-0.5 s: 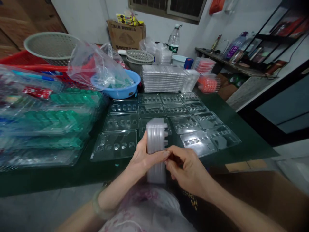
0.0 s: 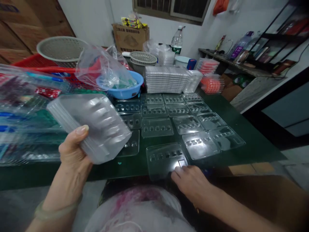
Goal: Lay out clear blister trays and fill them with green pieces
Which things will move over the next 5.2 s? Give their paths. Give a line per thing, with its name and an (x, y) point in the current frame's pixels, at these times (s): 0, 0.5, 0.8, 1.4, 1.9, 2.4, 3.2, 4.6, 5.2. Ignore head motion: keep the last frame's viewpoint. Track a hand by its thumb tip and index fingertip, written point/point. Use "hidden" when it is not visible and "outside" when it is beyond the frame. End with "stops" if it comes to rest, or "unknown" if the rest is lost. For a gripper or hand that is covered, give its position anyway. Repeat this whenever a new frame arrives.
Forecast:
stack of clear blister trays: (92, 127) (152, 142) (177, 134) (191, 109) (172, 110) (185, 108) (203, 120) (186, 114) (204, 124)
clear blister tray: hidden hidden hidden (200, 117) (212, 99) (208, 95) stops
clear blister tray: hidden hidden hidden hidden hidden hidden (212, 123) (217, 103) (221, 104)
left hand: (89, 126)/(90, 116) (162, 146)/(161, 129) (191, 133)/(193, 123) (200, 105)/(196, 101) (178, 104)/(170, 102) (195, 102)/(189, 100) (219, 117)/(220, 119) (196, 109)/(191, 108) (220, 119)/(220, 120)
right hand: (182, 181)/(177, 182) (161, 160)/(163, 157) (184, 137)/(183, 142) (204, 109)/(204, 114) (222, 103)/(220, 103) (214, 97)/(211, 99) (209, 123)/(205, 126) (230, 111)/(225, 110) (209, 126)/(207, 131)

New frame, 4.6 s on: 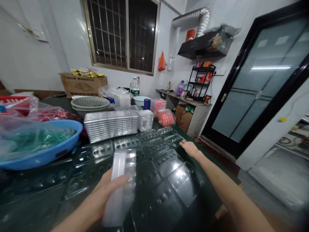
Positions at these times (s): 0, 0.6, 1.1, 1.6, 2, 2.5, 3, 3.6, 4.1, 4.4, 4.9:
stack of clear blister trays: (121, 186) (142, 202) (143, 212) (138, 180) (135, 183) (145, 194) (146, 222) (157, 218) (167, 209) (167, 215) (165, 221)
clear blister tray: hidden hidden (157, 215) (187, 150) (196, 154) (193, 154) stops
left hand: (131, 176)/(131, 169) (156, 189)/(161, 185) (158, 199)/(164, 189) (148, 172)/(148, 170) (145, 175)/(143, 171) (156, 185)/(156, 178) (162, 208)/(165, 223) (173, 207)/(174, 198) (183, 197)/(183, 198) (183, 205)/(184, 216) (182, 212)/(182, 206)
right hand: (186, 146)/(182, 145) (147, 205)/(150, 207) (153, 210)/(157, 216) (199, 162)/(198, 166) (210, 164)/(205, 164) (173, 178)/(170, 183) (154, 225)/outside (165, 221)/(167, 224) (175, 211)/(176, 213) (176, 218)/(177, 224) (172, 223)/(176, 231)

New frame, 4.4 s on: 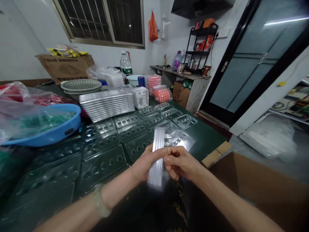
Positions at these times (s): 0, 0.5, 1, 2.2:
stack of clear blister trays: (158, 157) (157, 160) (152, 153) (105, 166)
clear blister tray: hidden (165, 161) (194, 129) hidden
left hand: (169, 149)/(171, 156) (169, 153)/(171, 151) (158, 146)/(155, 143) (88, 149)/(106, 149)
right hand: (165, 158)/(167, 162) (163, 161)/(165, 165) (206, 139)/(205, 142) (200, 146)/(196, 140)

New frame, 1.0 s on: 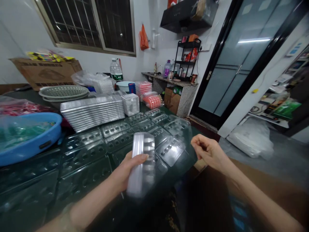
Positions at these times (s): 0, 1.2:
stack of clear blister trays: (141, 164) (86, 185)
left hand: (147, 156)/(145, 153) (66, 166)/(89, 165)
right hand: (194, 146)/(193, 149) (191, 153)/(187, 146)

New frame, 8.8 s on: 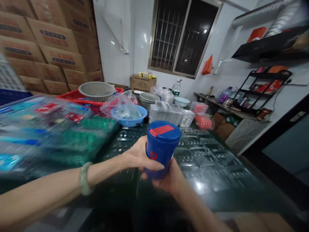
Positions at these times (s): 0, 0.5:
blue tumbler with red lid tab: (161, 150) (149, 213)
left hand: (165, 169)/(168, 153) outside/(150, 190)
right hand: (163, 148)/(146, 158) outside/(152, 210)

